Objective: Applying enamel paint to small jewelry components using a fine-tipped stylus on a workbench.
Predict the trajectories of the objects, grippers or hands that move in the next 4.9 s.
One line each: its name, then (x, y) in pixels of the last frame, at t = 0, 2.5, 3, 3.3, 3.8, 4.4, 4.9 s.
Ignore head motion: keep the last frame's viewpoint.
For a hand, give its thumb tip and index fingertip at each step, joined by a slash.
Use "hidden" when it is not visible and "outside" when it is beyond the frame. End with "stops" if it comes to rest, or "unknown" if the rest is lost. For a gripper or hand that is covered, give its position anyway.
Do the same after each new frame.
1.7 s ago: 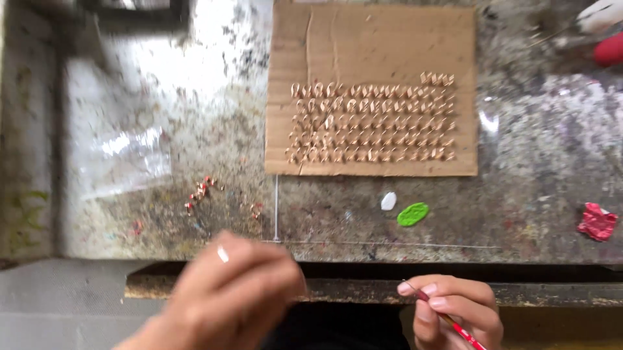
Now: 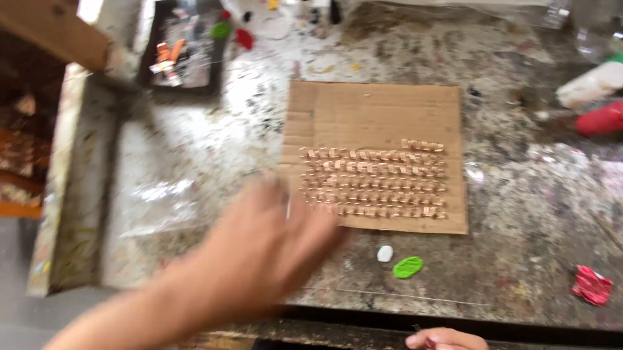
red and white fine-tipped stylus: hidden hidden outside (460, 337) (461, 311) (459, 303) (458, 302)
small gold earring with red enamel charm: hidden (288, 340) (307, 328) (311, 330) (311, 326) (310, 331) (316, 331)
left hand: (333, 225)/(318, 247) (282, 344)/(284, 342) (302, 321)/(300, 326) (299, 323)/(301, 329) (307, 323)/(305, 327) (311, 326)/(307, 325) (313, 320)/(314, 330)

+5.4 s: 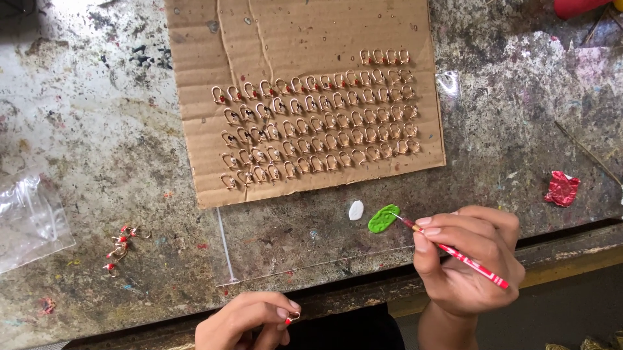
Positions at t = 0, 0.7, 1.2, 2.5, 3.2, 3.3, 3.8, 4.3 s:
red and white fine-tipped stylus: (453, 252) (381, 330) (348, 336) (339, 331) stops
left hand: (284, 307)/(289, 323) (278, 310)/(278, 318) (272, 314)/(275, 314) (272, 313)/(276, 312) (274, 315)/(280, 313) (273, 315)/(279, 313) stops
right hand: (421, 230)/(432, 235) (351, 332)/(355, 331) (309, 329)/(319, 326) (305, 334)/(313, 326) stops

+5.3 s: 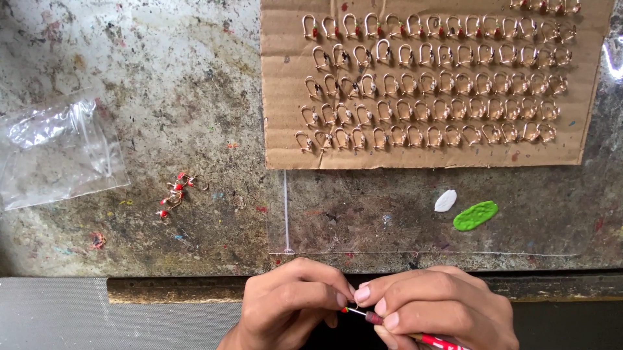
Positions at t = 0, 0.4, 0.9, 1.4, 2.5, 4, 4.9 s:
red and white fine-tipped stylus: (419, 336) (420, 342) (587, 294) (577, 276) (422, 340) (413, 336) (414, 336)
left hand: (331, 301)/(340, 299) (334, 298)/(341, 300) (343, 295)/(342, 300) (349, 293)/(342, 299) (334, 291)/(334, 296) stops
right hand: (370, 321)/(388, 324) (378, 334)/(392, 331) (525, 251)/(543, 260) (523, 231)/(534, 240) (374, 324)/(392, 326) (379, 330)/(390, 326) (376, 329)/(391, 326)

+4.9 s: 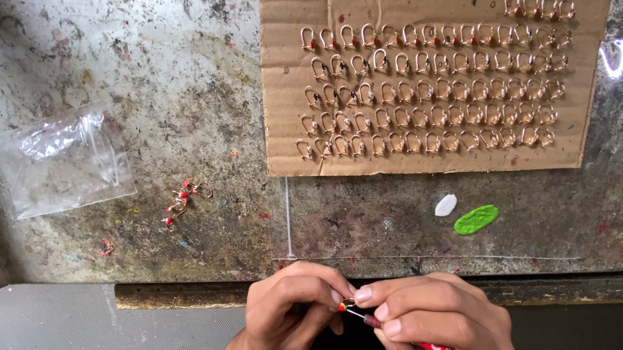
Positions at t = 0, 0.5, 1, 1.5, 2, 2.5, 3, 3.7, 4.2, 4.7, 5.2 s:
red and white fine-tipped stylus: (413, 341) (412, 344) (433, 344) outside outside outside outside stops
small gold earring with red enamel charm: (345, 305) (345, 306) (342, 319) (356, 327) (346, 321) (346, 318) stops
left hand: (335, 293)/(335, 298) (335, 293)/(334, 299) (342, 315)/(337, 314) (349, 323)/(346, 323) (337, 313)/(338, 311) (338, 311)/(338, 308) stops
right hand: (375, 334)/(389, 331) (379, 339)/(388, 335) (392, 330)/(406, 329) outside/(410, 339) (389, 346)/(391, 345) (379, 340)/(379, 338) (372, 337)/(377, 337) stops

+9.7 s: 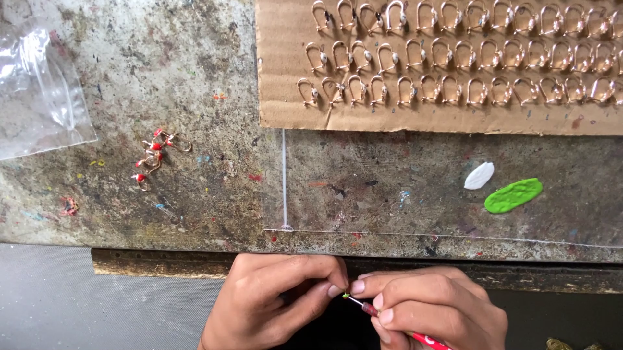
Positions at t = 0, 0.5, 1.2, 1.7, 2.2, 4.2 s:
red and white fine-tipped stylus: (413, 334) (413, 334) (414, 333) (421, 337) outside outside
small gold earring with red enamel charm: (346, 295) (345, 294) (345, 294) (346, 294) (346, 321) (327, 288)
left hand: (336, 284)/(341, 282) (335, 283)/(339, 283) (335, 283)/(339, 284) (335, 285)/(339, 284) (342, 307)/(339, 311) (324, 288)/(313, 288)
right hand: (374, 319)/(380, 319) (376, 319)/(382, 321) (377, 319)/(382, 320) (389, 322)/(395, 324) outside/(465, 334) outside/(604, 326)

